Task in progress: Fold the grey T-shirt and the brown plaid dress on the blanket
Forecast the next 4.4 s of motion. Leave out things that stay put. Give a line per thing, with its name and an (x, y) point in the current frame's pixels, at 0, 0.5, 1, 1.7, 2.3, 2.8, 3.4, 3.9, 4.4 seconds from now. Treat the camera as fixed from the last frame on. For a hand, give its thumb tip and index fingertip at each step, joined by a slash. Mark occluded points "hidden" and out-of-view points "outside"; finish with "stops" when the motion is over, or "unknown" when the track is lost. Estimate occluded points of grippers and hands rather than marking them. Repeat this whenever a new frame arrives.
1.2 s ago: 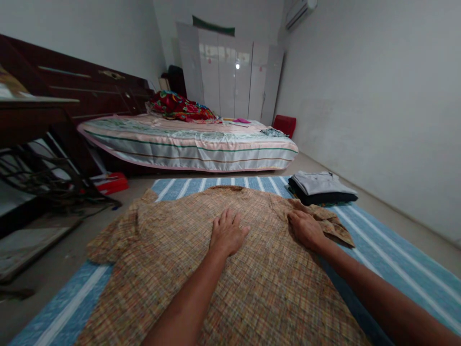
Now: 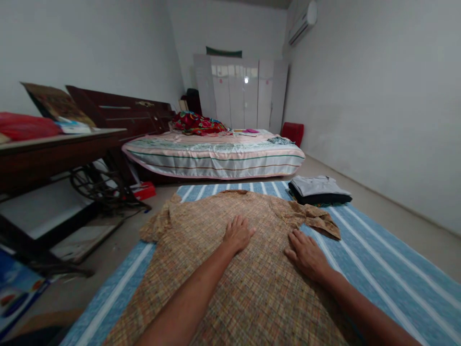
left hand: (253, 229)/(246, 220) (246, 228)/(237, 220) (224, 217)/(227, 214) (223, 210)/(223, 204) (239, 215)/(240, 209) (235, 213)/(234, 208) (224, 256)/(227, 241) outside outside
right hand: (286, 250)/(287, 236) (280, 258)/(283, 240) (220, 255)/(227, 235) unknown

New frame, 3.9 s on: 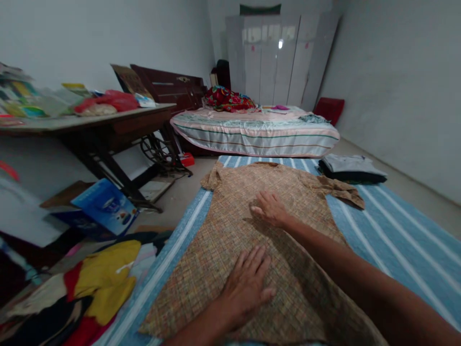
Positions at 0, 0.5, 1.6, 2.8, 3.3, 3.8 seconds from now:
left hand: (273, 295)/(273, 262) (268, 329)/(265, 288) outside outside unknown
right hand: (254, 210)/(257, 197) (286, 320)/(282, 276) outside outside unknown

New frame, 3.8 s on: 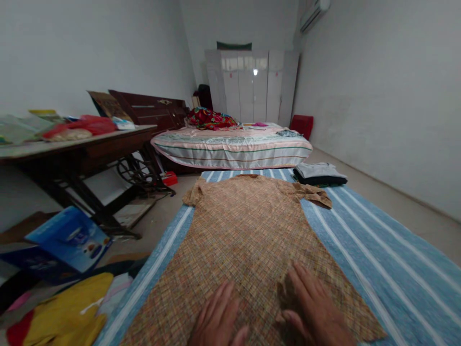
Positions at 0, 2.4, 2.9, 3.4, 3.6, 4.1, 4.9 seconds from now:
brown plaid dress: (246, 238) (246, 238) (246, 238) (246, 238) (246, 238) (242, 211) (245, 205)
left hand: (237, 322)/(239, 296) (230, 216)/(224, 207) (241, 212)/(236, 206) (284, 208)/(278, 199) (285, 210)/(278, 201) (285, 212)/(279, 202) (292, 178)/(292, 184)

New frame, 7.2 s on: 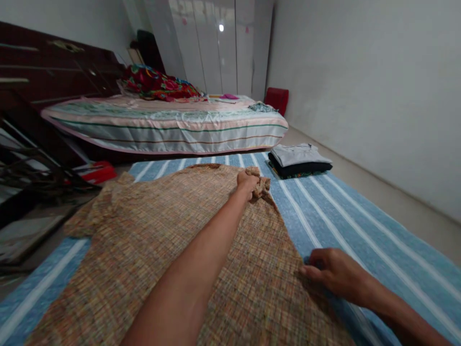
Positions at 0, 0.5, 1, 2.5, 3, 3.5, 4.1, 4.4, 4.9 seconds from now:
brown plaid dress: (191, 250) (196, 259) (183, 269) (179, 276) (171, 288) (174, 293) (171, 297) stops
left hand: (263, 181)/(260, 176) (264, 180)/(262, 176) (238, 173)/(235, 166) (210, 192)/(208, 186) unknown

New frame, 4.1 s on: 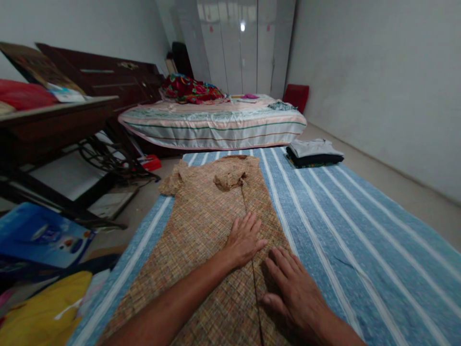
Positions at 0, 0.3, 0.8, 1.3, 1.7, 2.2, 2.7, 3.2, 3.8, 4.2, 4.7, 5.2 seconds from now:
left hand: (266, 241)/(262, 222) (265, 241)/(259, 220) (263, 241)/(256, 220) (262, 246)/(255, 219) (261, 219)/(253, 206) unknown
right hand: (265, 294)/(264, 260) (260, 248)/(264, 226) (261, 247)/(266, 226) (255, 225)/(262, 208) (258, 224)/(263, 208) (251, 267)/(258, 234) (245, 301)/(251, 257) (337, 318)/(328, 309) (327, 323)/(324, 325) (331, 330)/(328, 336) (337, 341)/(332, 344) (336, 343)/(331, 345)

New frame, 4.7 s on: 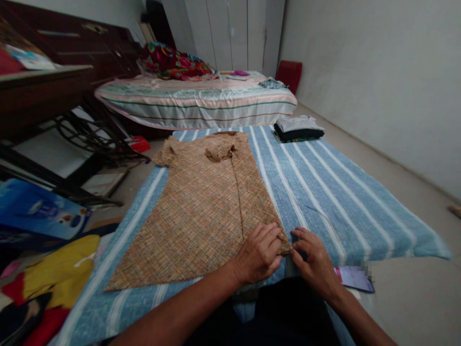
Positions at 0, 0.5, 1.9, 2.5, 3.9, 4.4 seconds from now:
left hand: (280, 258)/(283, 246) (280, 253)/(280, 246) (269, 260)/(267, 259) (256, 261)/(255, 265) (256, 263)/(259, 261) (256, 260)/(256, 259)
right hand: (294, 251)/(291, 254) (293, 252)/(290, 255) (291, 251)/(284, 244) (291, 251)/(283, 249) (288, 258)/(284, 256) (293, 250)/(284, 253)

